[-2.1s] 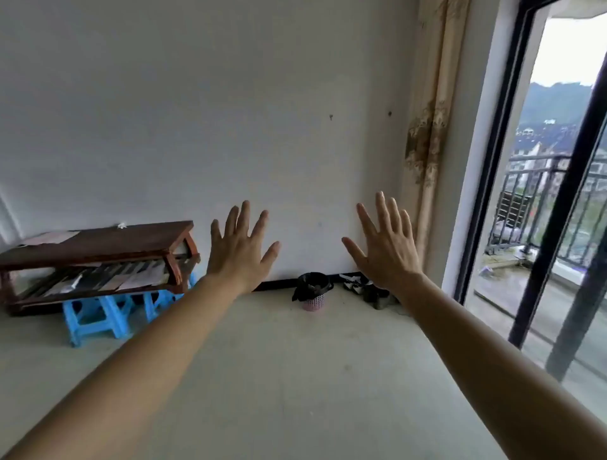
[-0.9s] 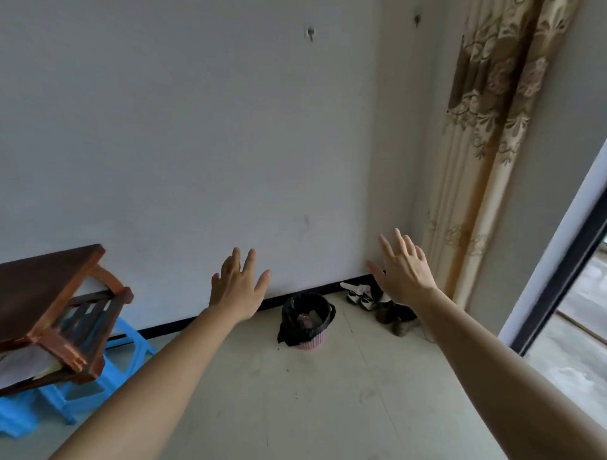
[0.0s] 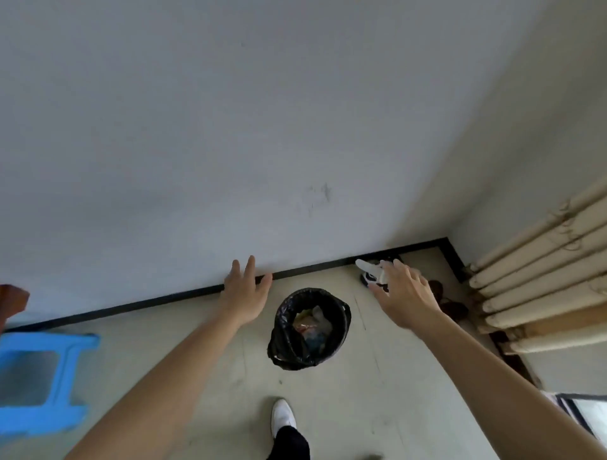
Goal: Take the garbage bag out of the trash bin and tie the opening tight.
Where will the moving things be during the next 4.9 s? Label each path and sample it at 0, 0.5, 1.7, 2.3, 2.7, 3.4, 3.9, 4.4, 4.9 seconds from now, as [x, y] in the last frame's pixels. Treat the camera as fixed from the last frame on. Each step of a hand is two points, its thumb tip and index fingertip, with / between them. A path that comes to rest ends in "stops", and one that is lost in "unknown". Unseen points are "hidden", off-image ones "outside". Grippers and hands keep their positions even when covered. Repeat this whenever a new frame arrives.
black plastic garbage bag: [309, 328] [309, 328] [339, 309] [338, 303] [348, 307] [356, 316] [350, 319] [352, 312] [354, 315]
left hand: [268, 272]/[250, 254] [278, 341]/[266, 345] [330, 305]/[328, 309] [318, 293]/[318, 300] [321, 288]/[322, 290] [329, 306]/[318, 304] [333, 343]/[305, 328] [345, 313]/[324, 304] [313, 292]/[324, 304]
right hand: [371, 281]/[384, 261] [343, 314]/[357, 317] [358, 326]/[364, 328] [367, 314]/[366, 323] [388, 309]/[387, 315] [400, 316]/[398, 322] [378, 328]/[400, 315] [365, 325]/[373, 320] [381, 299]/[380, 305]

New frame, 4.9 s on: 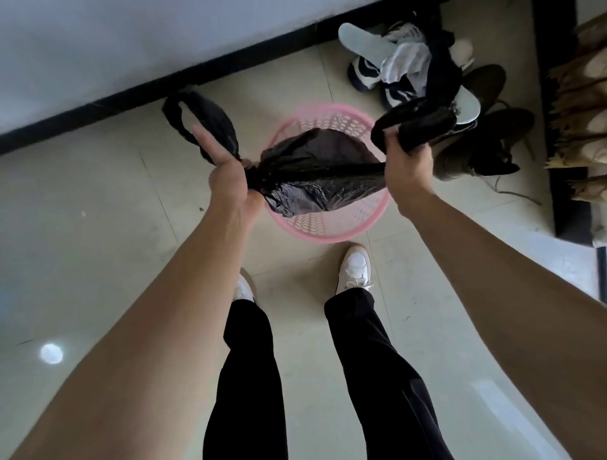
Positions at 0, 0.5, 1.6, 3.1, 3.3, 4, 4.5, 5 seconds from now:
black plastic garbage bag: [318, 171] [134, 239] [199, 212] [172, 186] [176, 186] [177, 197] [173, 206] [174, 196]
left hand: [203, 122]/[244, 149] outside [111, 189]/[129, 197] [106, 151]/[112, 146] [115, 153]/[123, 147] [132, 158]/[153, 151] [141, 164]/[150, 181] [107, 155]/[134, 149]
right hand: [388, 126]/[384, 138] [212, 79]/[197, 81] [211, 168]/[215, 163] [159, 123]/[164, 138] [167, 132]/[172, 145] [169, 165]/[176, 161] [141, 122]/[163, 134] [167, 135]/[156, 130]

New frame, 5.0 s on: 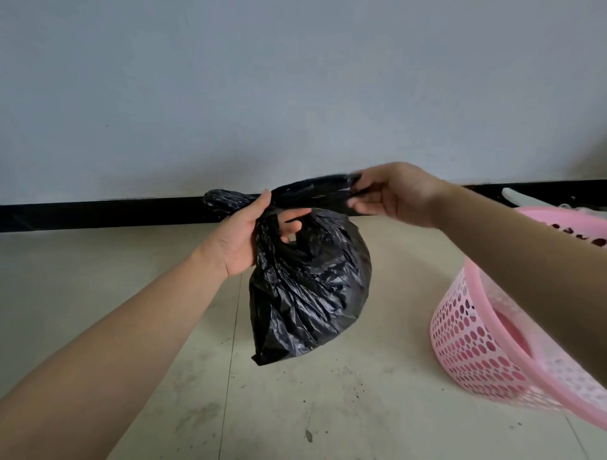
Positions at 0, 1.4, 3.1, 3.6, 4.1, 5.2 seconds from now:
black plastic garbage bag: [309, 280] [309, 281] [284, 265] [282, 278] [276, 273] [293, 290]
left hand: [271, 193]/[300, 201] [266, 181]/[275, 198] [194, 216]/[215, 228] [208, 210]/[241, 243] [200, 184]/[242, 219] [274, 255]/[269, 267]
right hand: [358, 188]/[344, 183] [339, 242]/[322, 238] unknown

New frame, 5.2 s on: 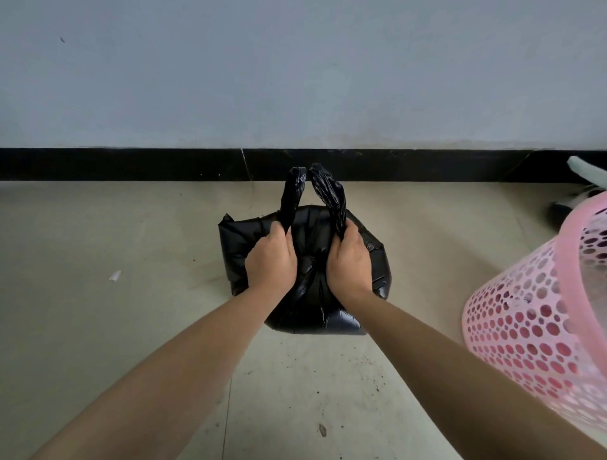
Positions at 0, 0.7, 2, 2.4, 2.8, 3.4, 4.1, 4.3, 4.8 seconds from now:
black plastic garbage bag: [308, 268] [314, 259] [304, 280] [313, 285] [312, 286] [302, 272] [295, 275] [295, 280] [302, 283]
left hand: [287, 227]/[280, 241] [269, 176]/[289, 180] [294, 198]/[312, 209] [322, 226]/[308, 225] [304, 192]/[336, 229] [270, 171]/[282, 202] [301, 242]/[279, 218] [290, 250]/[270, 227] [273, 225]/[275, 222]
right hand: [338, 233]/[341, 219] [349, 222]/[348, 220] [307, 239]/[322, 250] [328, 150]/[316, 169] [364, 139]/[351, 154] [355, 183]/[358, 203] [334, 248]/[309, 201] [323, 247]/[314, 242] [320, 247]/[312, 246]

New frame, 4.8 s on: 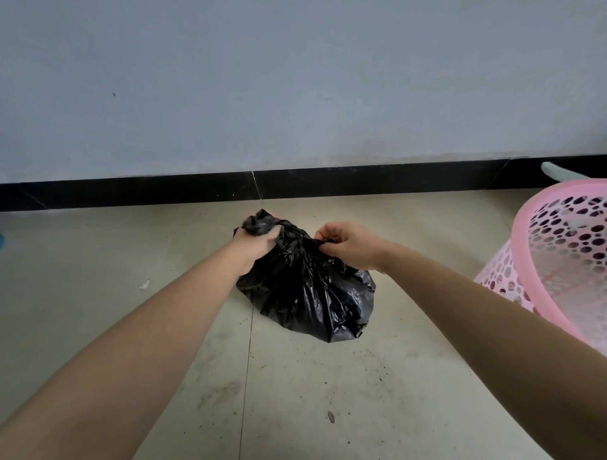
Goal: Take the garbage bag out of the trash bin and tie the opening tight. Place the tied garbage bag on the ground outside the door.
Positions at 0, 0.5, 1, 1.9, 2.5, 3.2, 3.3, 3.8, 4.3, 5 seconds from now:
black plastic garbage bag: [307, 280] [305, 268] [312, 272] [318, 269] [297, 233] hidden hidden hidden hidden hidden
left hand: [280, 231]/[283, 229] [293, 199]/[295, 190] [307, 224]/[296, 213] [279, 245]/[281, 262] [233, 228]/[243, 232] unknown
right hand: [320, 247]/[314, 246] [319, 243]/[313, 242] [341, 216]/[332, 217] [341, 253]/[365, 239] [339, 214]/[342, 203] unknown

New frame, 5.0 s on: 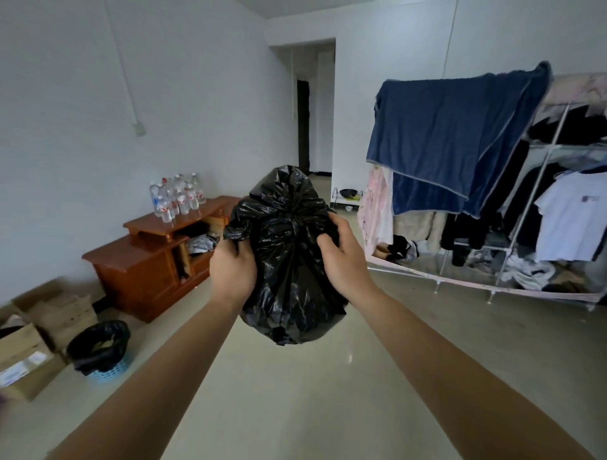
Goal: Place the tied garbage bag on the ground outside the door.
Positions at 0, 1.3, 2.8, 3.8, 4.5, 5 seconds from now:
black plastic garbage bag: [288, 256] [267, 155] [286, 136] [293, 131] [302, 131] [302, 131]
left hand: [241, 233]/[249, 247] [255, 146]/[257, 154] [283, 133]/[282, 133] [291, 130]/[290, 130] [299, 130]/[299, 129] [300, 132]/[299, 132]
right hand: [320, 233]/[324, 210] [275, 149]/[276, 144] [290, 133]/[292, 132] [297, 129]/[298, 128] [305, 130]/[308, 129] [304, 131]/[304, 130]

